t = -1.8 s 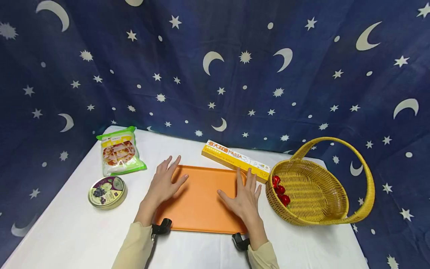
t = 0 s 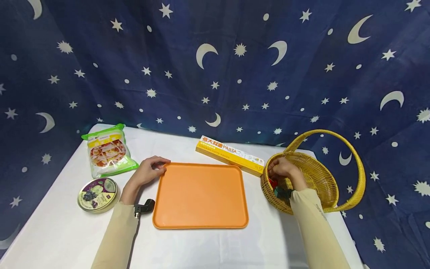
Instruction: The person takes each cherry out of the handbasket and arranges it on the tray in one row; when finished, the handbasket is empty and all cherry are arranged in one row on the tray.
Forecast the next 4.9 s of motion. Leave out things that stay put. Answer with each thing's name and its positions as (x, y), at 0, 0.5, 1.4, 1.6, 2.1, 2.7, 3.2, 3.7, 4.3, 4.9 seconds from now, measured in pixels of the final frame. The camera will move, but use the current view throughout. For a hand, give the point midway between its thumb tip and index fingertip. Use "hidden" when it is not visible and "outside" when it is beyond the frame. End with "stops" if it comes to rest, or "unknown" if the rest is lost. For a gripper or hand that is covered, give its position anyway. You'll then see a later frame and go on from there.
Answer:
red cherry: (273, 172) (277, 170) (201, 171) (189, 175) (180, 177) stops
red cherry: (273, 182) (273, 182) (273, 182) (273, 182) (273, 182) (273, 182) (273, 182) (275, 182) (279, 176) (212, 177)
right hand: (271, 174) (278, 167) (200, 171) (188, 176) (179, 177) (231, 159) (281, 178) (278, 183) (282, 176) (213, 176)

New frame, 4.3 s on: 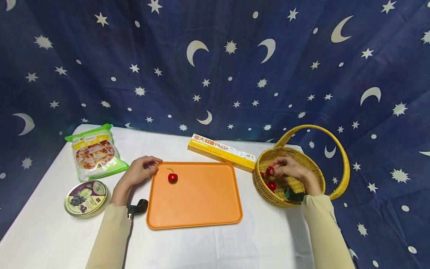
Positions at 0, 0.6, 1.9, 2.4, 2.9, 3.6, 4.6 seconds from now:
red cherry: (270, 171) (205, 174) (182, 178) stops
right hand: (273, 171) (206, 173) (185, 176) (202, 171) (214, 170) (239, 159) (262, 172)

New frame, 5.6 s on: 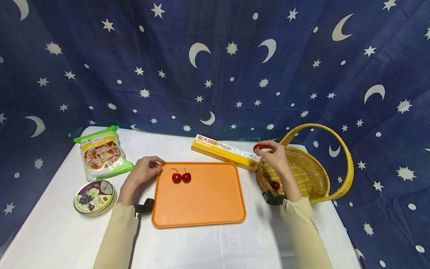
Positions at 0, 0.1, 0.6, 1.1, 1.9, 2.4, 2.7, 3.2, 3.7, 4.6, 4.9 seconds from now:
red cherry: (258, 148) (246, 149) (203, 173) (194, 177) (194, 175) (198, 174) stops
red cherry: (275, 185) (275, 185) (275, 185) (275, 185) (275, 185) (275, 185) (275, 185) (274, 184) (279, 173) (224, 167) (201, 170)
right hand: (258, 147) (247, 150) (203, 173) (196, 178) (198, 175) (239, 162) (272, 159) (276, 184) (279, 172) (225, 167) (201, 170)

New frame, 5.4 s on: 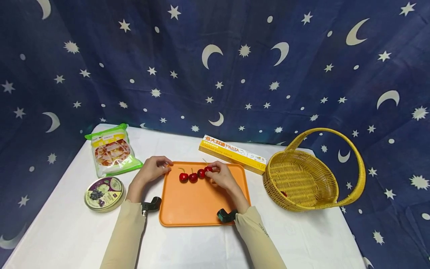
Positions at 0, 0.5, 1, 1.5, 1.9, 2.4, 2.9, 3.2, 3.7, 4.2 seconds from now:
right hand: (207, 171) (203, 169) (206, 172) (203, 171) (208, 170) (211, 177) (212, 176) (229, 168) (279, 165) (278, 183)

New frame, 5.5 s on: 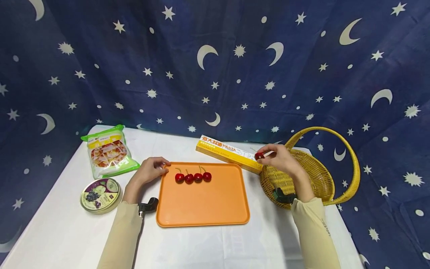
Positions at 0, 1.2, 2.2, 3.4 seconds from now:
red cherry: (259, 156) (216, 177) stops
right hand: (258, 160) (217, 174) (285, 181) unknown

